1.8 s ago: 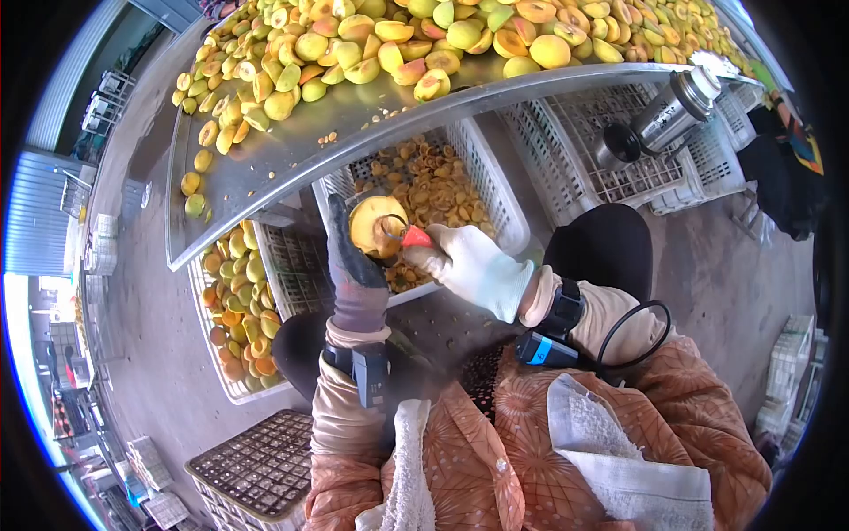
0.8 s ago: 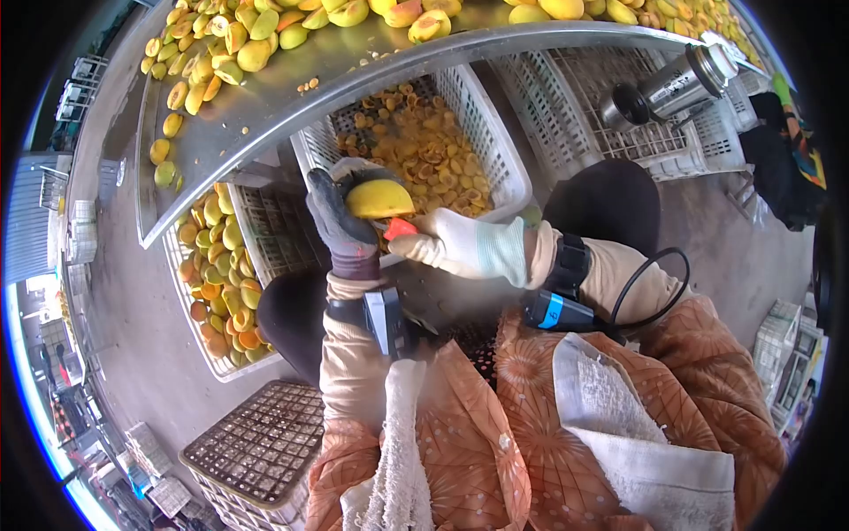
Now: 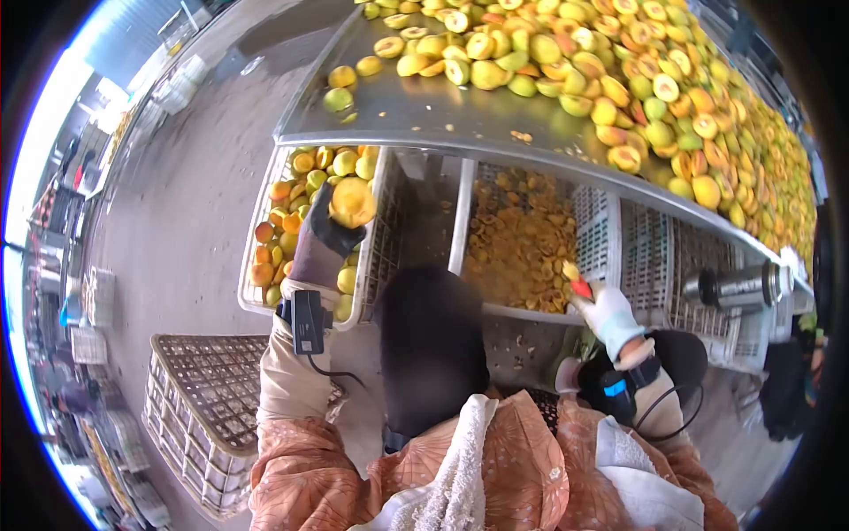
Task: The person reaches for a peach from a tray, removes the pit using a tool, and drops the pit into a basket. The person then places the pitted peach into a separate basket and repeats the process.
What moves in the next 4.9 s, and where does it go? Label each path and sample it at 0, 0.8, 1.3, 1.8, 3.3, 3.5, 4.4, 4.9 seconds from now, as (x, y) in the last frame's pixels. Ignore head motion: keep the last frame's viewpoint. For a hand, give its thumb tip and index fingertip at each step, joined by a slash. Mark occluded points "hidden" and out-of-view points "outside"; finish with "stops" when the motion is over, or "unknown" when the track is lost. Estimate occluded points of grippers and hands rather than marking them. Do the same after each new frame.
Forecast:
red-handled pitting tool: (580, 285) (586, 283) (593, 270) (592, 275) (559, 272) (557, 272) (580, 283) (579, 283)
orange-yellow peach half: (413, 64) (413, 64) (413, 64) (434, 89) (564, 245) (557, 247) (555, 239) (326, 215)
left hand: (356, 207)/(341, 181) (354, 152)/(352, 151) (391, 73)/(393, 38) (418, 75)/(433, 79) (546, 214)/(563, 220) (543, 216)/(560, 228) (542, 221)/(555, 219) (327, 209)/(322, 195)
right hand: (573, 299)/(584, 287) (588, 294)/(601, 290) (596, 290)/(600, 272) (594, 292)/(599, 279) (556, 284)/(548, 283) (554, 285)/(545, 285) (581, 286)/(565, 308) (572, 294)/(583, 287)

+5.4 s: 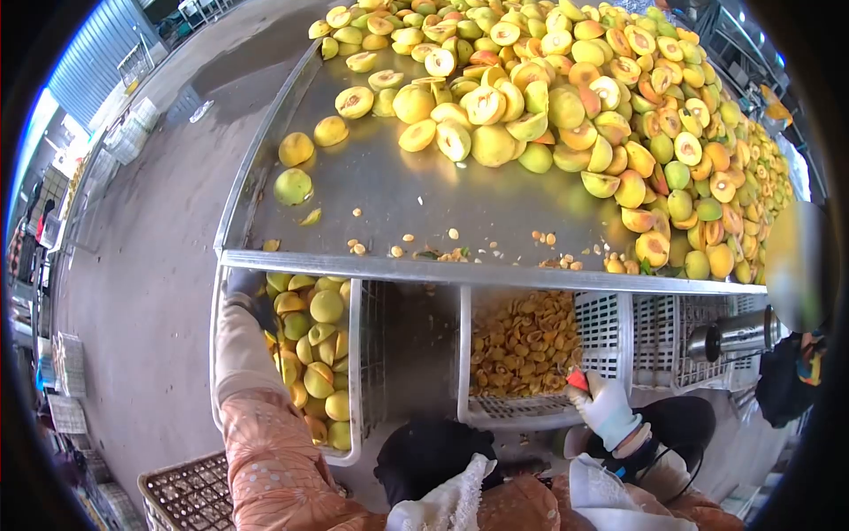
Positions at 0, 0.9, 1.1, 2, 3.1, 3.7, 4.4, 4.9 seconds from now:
red-handled pitting tool: (577, 380) (622, 398) (626, 411) (610, 411) (604, 414) (605, 437) (585, 398) (573, 389)
green-skinned peach half: (293, 186) (543, 324) (599, 382) (601, 394) (595, 390) (602, 408) hidden hidden
left hand: (259, 263)/(247, 250) (522, 311)/(544, 284) (607, 392)/(610, 359) (615, 393)/(613, 370) (596, 375)/(604, 368) (603, 364)/(619, 399) (324, 335)/(322, 324) (259, 265)/(258, 252)
right hand: (570, 391)/(585, 385) (620, 419)/(613, 404) (625, 434)/(616, 416) (608, 431)/(591, 416) (609, 432)/(573, 428) (613, 437)/(604, 470) (580, 414)/(576, 415) (567, 402)/(574, 405)

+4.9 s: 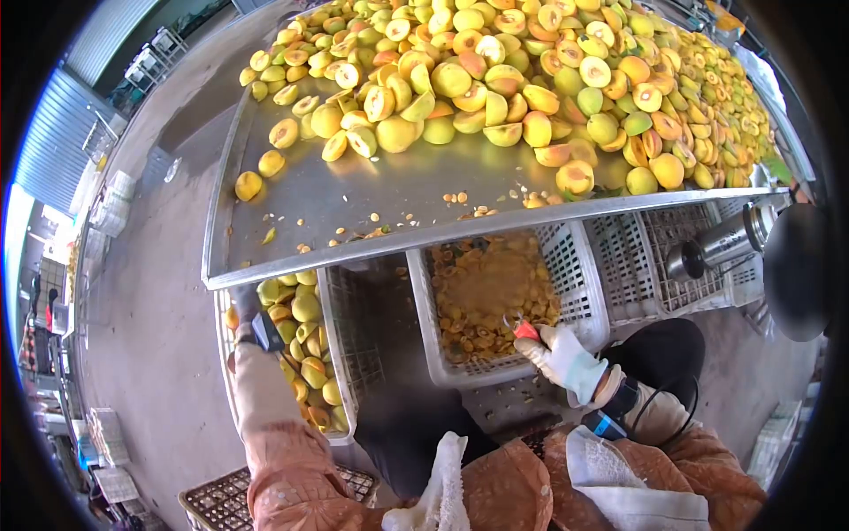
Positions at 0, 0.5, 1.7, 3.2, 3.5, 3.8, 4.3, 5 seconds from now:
red-handled pitting tool: (524, 331) (545, 321) (551, 340) (560, 314) (571, 336) (565, 350) (544, 355) (548, 355)
orange-yellow peach half: (334, 146) (331, 148) (551, 325) hidden hidden hidden hidden hidden
yellow-green peach half: (361, 141) (361, 141) (361, 141) (384, 158) (492, 299) (512, 333) (527, 338) (529, 331)
left hand: (249, 290)/(245, 279) (326, 151)/(308, 136) (535, 305)/(542, 299) (395, 162)/(374, 152) (502, 294)/(502, 273) (511, 319)/(504, 294) (503, 318)/(532, 308) (509, 318)/(521, 308)
right hand: (518, 343)/(533, 347) (541, 334)/(545, 331) (552, 355)/(538, 353) (567, 322)/(549, 348) (581, 350)/(557, 352) (569, 367)/(554, 359) (544, 374)/(529, 362) (559, 367)/(522, 380)

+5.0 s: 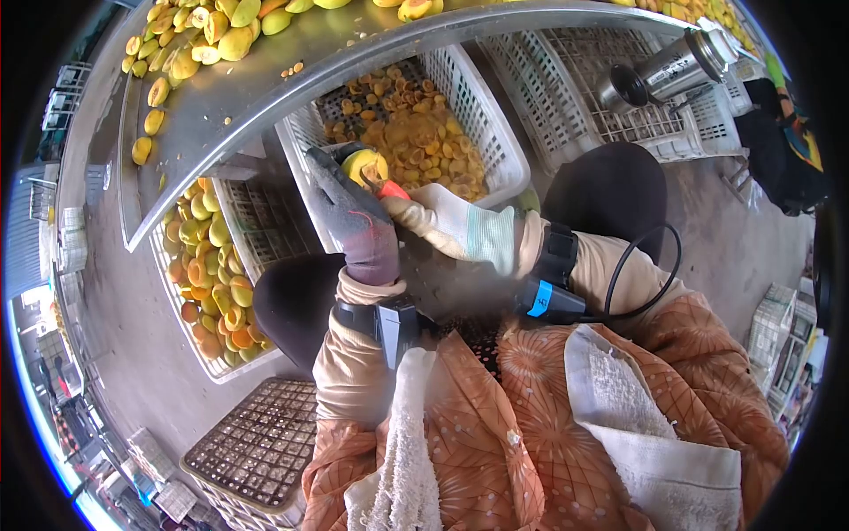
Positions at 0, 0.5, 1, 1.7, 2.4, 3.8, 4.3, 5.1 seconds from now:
red-handled pitting tool: (390, 190) (385, 203) (383, 208) (447, 203) (445, 191) (404, 193) (395, 201) (398, 206)
yellow-green peach half: (365, 169) (361, 181) (376, 181) (168, 327) hidden hidden hidden hidden
left hand: (313, 156)/(352, 146) (299, 159)/(355, 155) (308, 138)/(373, 156) (161, 317)/(161, 307) (207, 70)/(189, 59) (283, 180)/(355, 151) (312, 172)/(360, 157) (318, 180)/(365, 162)
right hand: (388, 197)/(384, 231) (373, 215)/(379, 240) (390, 212)/(426, 260) (449, 216)/(461, 200) (456, 212)/(462, 195) (407, 213)/(413, 207) (386, 216)/(398, 224) (390, 220)/(402, 232)

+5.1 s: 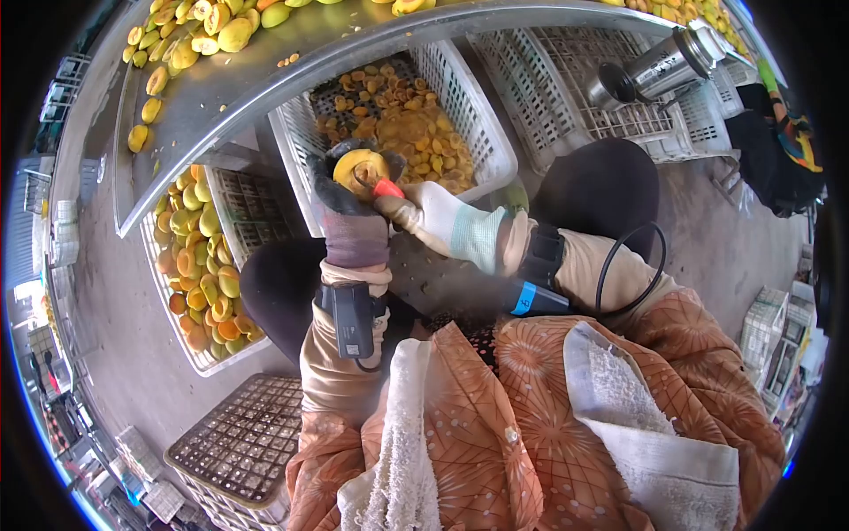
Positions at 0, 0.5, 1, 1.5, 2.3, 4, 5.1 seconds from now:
red-handled pitting tool: (385, 189) (380, 187) (380, 197) (361, 221) (430, 61) (415, 20) (372, 151)
yellow peach half: (361, 171) (356, 172) (361, 175) (337, 179) hidden hidden hidden
golden peach half: hidden hidden hidden hidden hidden (383, 92) (346, 131)
left hand: (308, 162)/(354, 147) (318, 164)/(353, 151) (313, 150)/(352, 156) (274, 151)/(321, 148) (123, 134)/(103, 137) (394, 105)/(383, 68) (369, 121)/(348, 105)
right hand: (376, 199)/(388, 217) (373, 195)/(385, 225) (378, 203)/(410, 245) (374, 220)/(416, 265) (430, 79)/(437, 64) (425, 37)/(406, 44) (363, 157)/(374, 182)

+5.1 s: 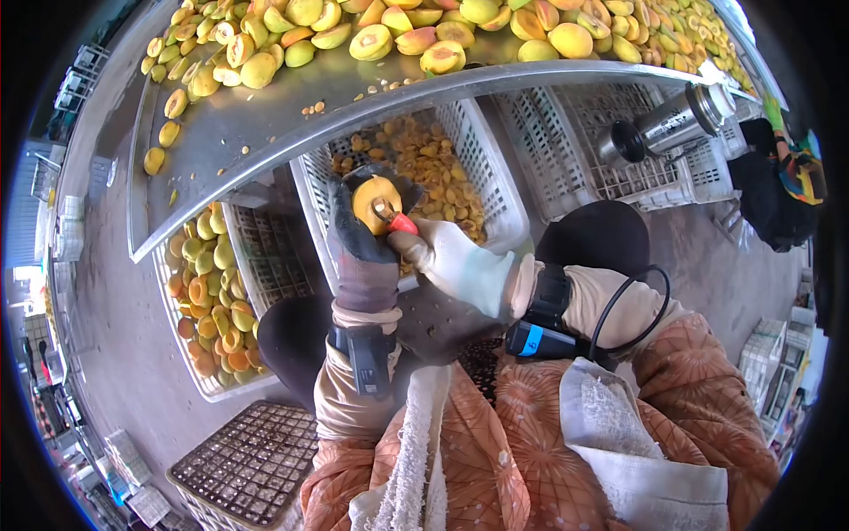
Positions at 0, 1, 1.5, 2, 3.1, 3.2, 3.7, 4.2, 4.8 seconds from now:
red-handled pitting tool: (399, 223) (408, 216) (406, 231) (406, 222) (488, 144) (484, 153) (428, 201) (413, 208) (414, 220)
golden peach half: (377, 204) (386, 204) (393, 206) (334, 214) hidden hidden hidden hidden hidden
pale yellow peach half: (371, 42) (371, 42) (371, 42) (371, 42) (379, 73) (366, 116) (358, 185) (381, 193) (391, 211)
left hand: (400, 198)/(378, 177) (309, 174)/(388, 165) (344, 182)/(392, 184) (338, 209)/(333, 181) (355, 60)/(380, 63) (333, 101)/(371, 97) (386, 197)/(357, 157) (365, 183)/(367, 164) (417, 230)/(365, 174)
right hand: (392, 232)/(399, 250) (409, 223)/(428, 264) (403, 240)/(428, 282) (416, 243)/(437, 253) (482, 168)/(502, 169) (478, 178)/(495, 176) (427, 226)/(452, 220) (419, 231)/(435, 221) (426, 243)/(445, 227)

